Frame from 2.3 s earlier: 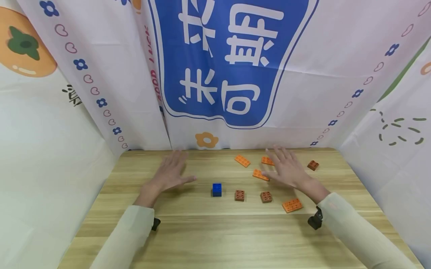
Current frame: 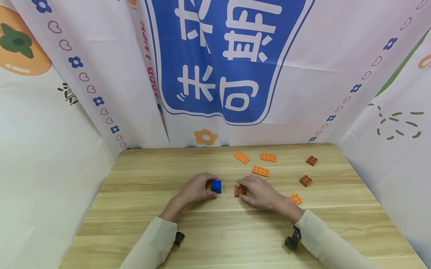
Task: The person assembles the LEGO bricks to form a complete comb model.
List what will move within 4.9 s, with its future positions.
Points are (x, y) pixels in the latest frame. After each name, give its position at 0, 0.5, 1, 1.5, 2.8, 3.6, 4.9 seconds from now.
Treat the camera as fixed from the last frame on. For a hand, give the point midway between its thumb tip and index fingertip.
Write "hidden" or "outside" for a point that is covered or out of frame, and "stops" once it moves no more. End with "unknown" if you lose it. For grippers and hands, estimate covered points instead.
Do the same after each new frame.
brown square LEGO brick: (240, 191) (240, 191) (237, 190) (231, 186) (218, 182) stops
right hand: (233, 189) (233, 191) (229, 189) (223, 186) (211, 182) stops

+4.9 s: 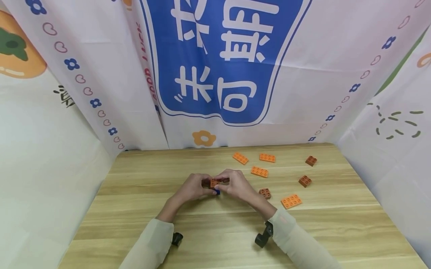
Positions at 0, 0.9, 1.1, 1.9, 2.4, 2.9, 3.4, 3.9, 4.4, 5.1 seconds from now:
flat orange LEGO plate: (259, 172) (259, 172) (259, 172) (259, 171) (259, 171) (259, 170) (257, 171) (253, 173) (243, 176) (229, 179)
right hand: (208, 183) (222, 176) (227, 175) (246, 169) (251, 171) (251, 171) (250, 171) (244, 173) (235, 177) (221, 181)

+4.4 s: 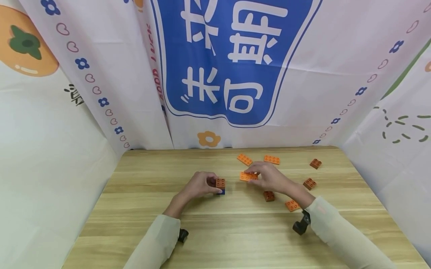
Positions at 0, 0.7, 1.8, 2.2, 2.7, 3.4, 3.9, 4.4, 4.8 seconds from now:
flat orange LEGO plate: (249, 177) (235, 180) (225, 181) stops
right hand: (240, 178) (226, 182) (216, 182) (215, 182) (214, 181) (215, 181) (215, 180) (226, 178) (239, 181)

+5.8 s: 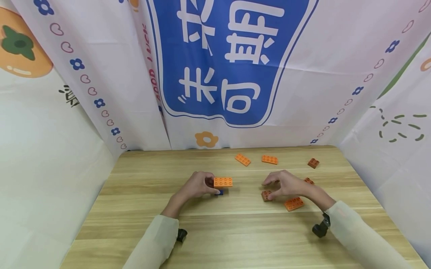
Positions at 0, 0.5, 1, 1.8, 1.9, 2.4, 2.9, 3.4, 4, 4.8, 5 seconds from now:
brown square LEGO brick: (267, 196) (267, 196) (267, 195) (261, 191) (259, 190) (251, 185) (243, 180) (234, 179) (225, 177) (220, 179) (220, 179)
right hand: (259, 192) (261, 196) (260, 196) (254, 192) (253, 190) (245, 186) (237, 182) (228, 180) (219, 178) (215, 179) (213, 180)

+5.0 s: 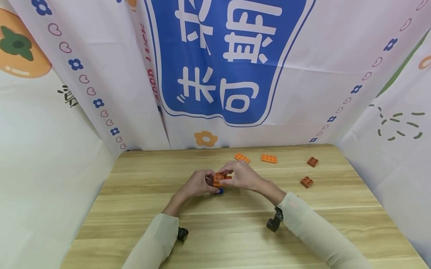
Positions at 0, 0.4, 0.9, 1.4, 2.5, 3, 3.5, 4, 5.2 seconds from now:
right hand: (213, 179) (212, 178) (212, 178) (212, 178) (211, 176) (221, 167) (229, 162) (231, 160) (234, 160)

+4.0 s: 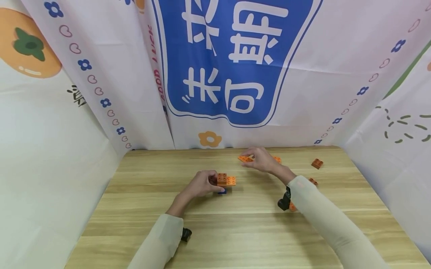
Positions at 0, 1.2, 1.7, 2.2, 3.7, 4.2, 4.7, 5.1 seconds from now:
flat orange LEGO plate: (246, 159) (246, 159) (247, 162) (247, 163) (247, 166) (242, 169) (235, 172) (230, 174)
right hand: (235, 160) (238, 160) (238, 162) (239, 163) (240, 167) (234, 170) (227, 174) (223, 177)

